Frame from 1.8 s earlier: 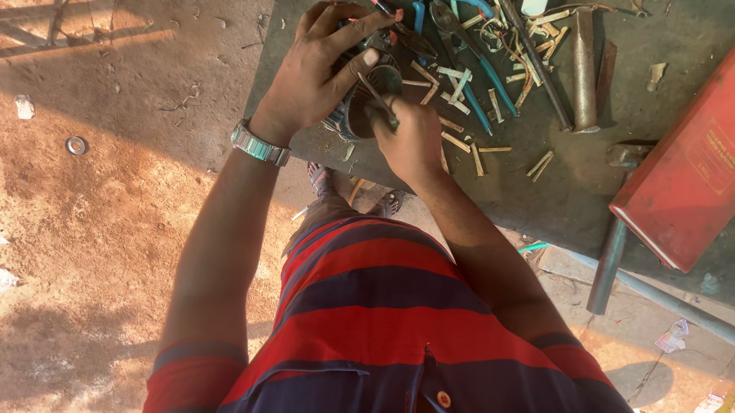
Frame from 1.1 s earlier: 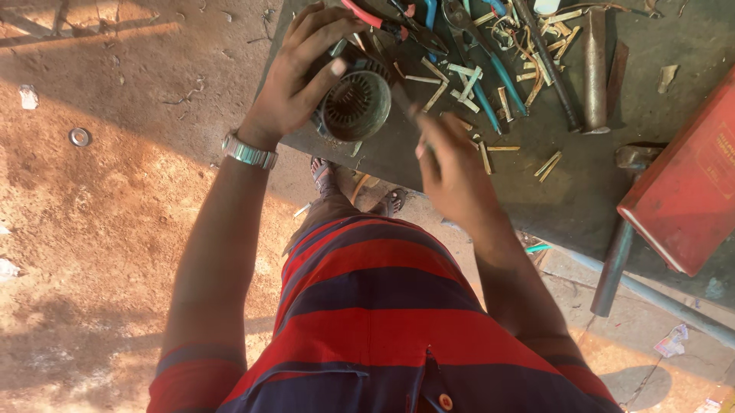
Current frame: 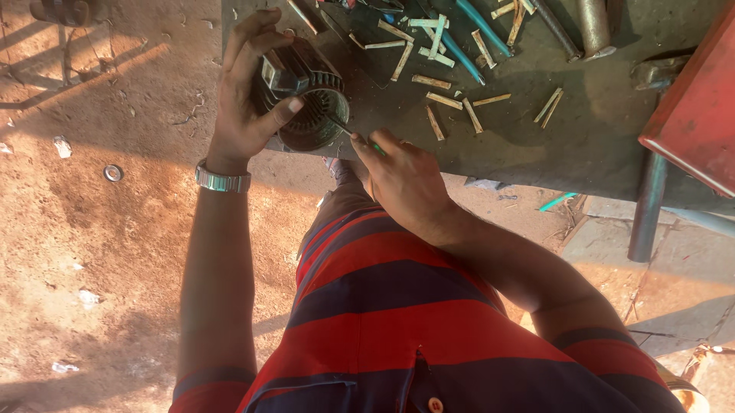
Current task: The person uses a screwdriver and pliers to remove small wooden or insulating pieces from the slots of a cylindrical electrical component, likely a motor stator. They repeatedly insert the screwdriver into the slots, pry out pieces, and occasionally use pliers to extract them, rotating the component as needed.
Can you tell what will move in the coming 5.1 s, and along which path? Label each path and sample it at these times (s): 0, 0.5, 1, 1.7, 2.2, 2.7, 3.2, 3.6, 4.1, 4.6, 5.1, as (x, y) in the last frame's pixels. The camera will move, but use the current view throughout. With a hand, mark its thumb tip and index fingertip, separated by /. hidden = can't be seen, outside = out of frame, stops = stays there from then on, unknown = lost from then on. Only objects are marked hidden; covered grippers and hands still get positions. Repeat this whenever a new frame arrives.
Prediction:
cylindrical finned motor stator: (303, 99) (301, 94) (305, 97) (307, 105) (294, 88) (292, 57) (307, 47) (316, 53) (331, 64) (346, 74) (345, 73)
green-handled screwdriver: (361, 139) (355, 133) (352, 133) (362, 140) (376, 135) (393, 128) (384, 85) (366, 78) (380, 89) stops
left hand: (304, 104)/(287, 46) (304, 103)/(284, 39) (307, 105)/(288, 39) (307, 114)/(290, 57) (287, 89)/(277, 28) (279, 22)/outside outside (314, 10)/(312, 6) unknown
right hand: (372, 170)/(356, 135) (372, 164)/(357, 130) (365, 162)/(353, 136) (380, 164)/(356, 143) (369, 178)/(346, 167) (394, 139)/(394, 115) (382, 98)/(385, 82) (376, 98)/(376, 81) (394, 111)/(383, 89) (398, 116)/(391, 103) (390, 112)/(382, 95)

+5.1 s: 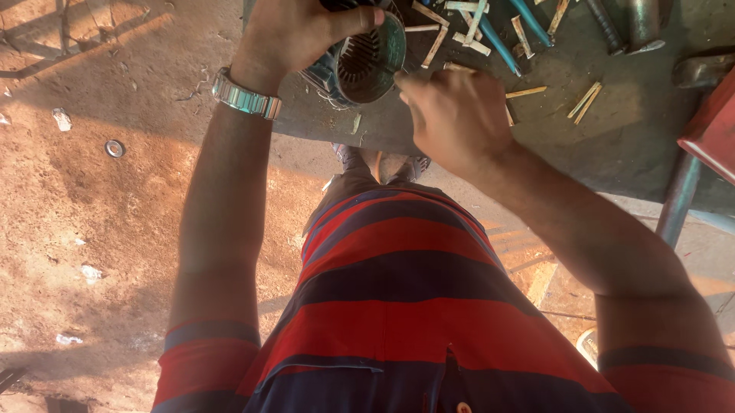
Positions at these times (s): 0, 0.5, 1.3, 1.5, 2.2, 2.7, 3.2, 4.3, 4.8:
cylindrical finned motor stator: (356, 55) (360, 27) (362, 42) (356, 45) (365, 47) (371, 49) (368, 43) (354, 37) (352, 22)
green-handled screwdriver: (397, 75) (405, 58) (415, 79) (406, 70) (409, 83) (409, 83) (407, 75) (400, 73) (496, 49)
left hand: (374, 23)/(369, 5) outside (387, 14)/outside (381, 16)/outside unknown
right hand: (403, 99)/(395, 80) (426, 87)/(410, 60) (410, 90)/(422, 63) (410, 95)/(416, 80) (430, 103)/(421, 92) (407, 92)/(413, 108) (403, 92)/(426, 83) (401, 88)/(426, 88) (500, 58)/(504, 27)

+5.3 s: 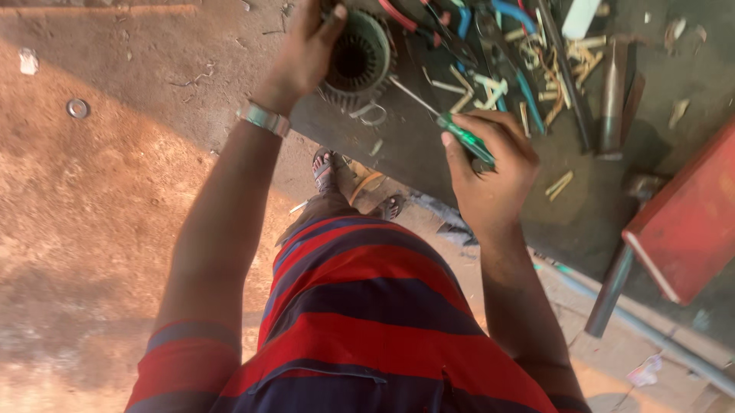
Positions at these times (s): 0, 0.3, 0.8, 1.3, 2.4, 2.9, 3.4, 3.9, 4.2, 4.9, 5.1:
cylindrical finned motor stator: (356, 60) (371, 95) (412, 138) (432, 144) (429, 137) (422, 140) stops
green-handled screwdriver: (446, 122) (468, 114) (490, 144) (507, 151) (521, 136) (511, 148) (509, 150) (506, 151) (492, 164) (480, 155) (481, 153)
left hand: outside (357, 60)/(349, 26) (397, 115)/(395, 77) (423, 122)/(424, 86) (420, 105)/(413, 73) (415, 108)/(409, 78) (416, 111)/(410, 85) (420, 118)/(409, 86) (420, 119)/(411, 87) (408, 122)/(402, 90) (406, 121)/(393, 79)
right hand: (449, 134)/(458, 116) (473, 125)/(516, 93) (500, 150)/(556, 123) (519, 158)/(567, 136) (606, 136)/(563, 123) (584, 145)/(546, 138) (588, 151)/(548, 143) (549, 154)/(522, 146) (533, 171)/(514, 165) (568, 160)/(525, 182) (525, 128)/(510, 167)

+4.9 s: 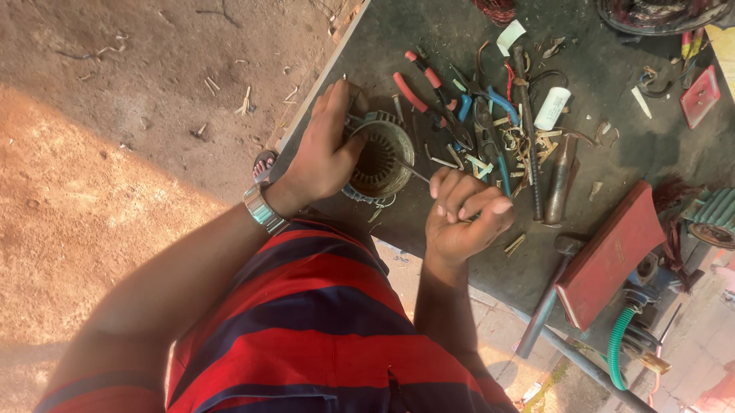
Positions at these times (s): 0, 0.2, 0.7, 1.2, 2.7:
cylindrical finned motor stator: (377, 158) (376, 158) (372, 160) (367, 147) (369, 136)
green-handled screwdriver: (434, 184) (434, 181) (435, 176) (463, 165) (443, 188)
left hand: (363, 137)/(359, 104) (360, 135)/(350, 91) (357, 138)/(349, 99) (352, 125)/(340, 74) (365, 182)/(429, 101)
right hand: (511, 202)/(470, 212) (482, 172)/(461, 200) (512, 174)/(480, 198) (535, 185)/(492, 200) (450, 186)/(461, 182)

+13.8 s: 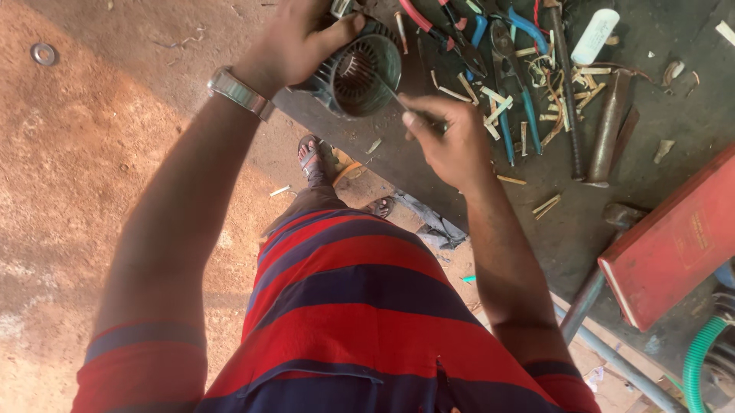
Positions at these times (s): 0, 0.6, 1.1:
cylindrical finned motor stator: (354, 67) (376, 88) (379, 81)
green-handled screwdriver: (407, 106) (428, 115) (448, 123)
left hand: (364, 24)/outside (408, 59)/(407, 21) (403, 43)/(394, 16)
right hand: (407, 118)/(402, 99) (385, 93)/(392, 81) (441, 126)/(442, 114)

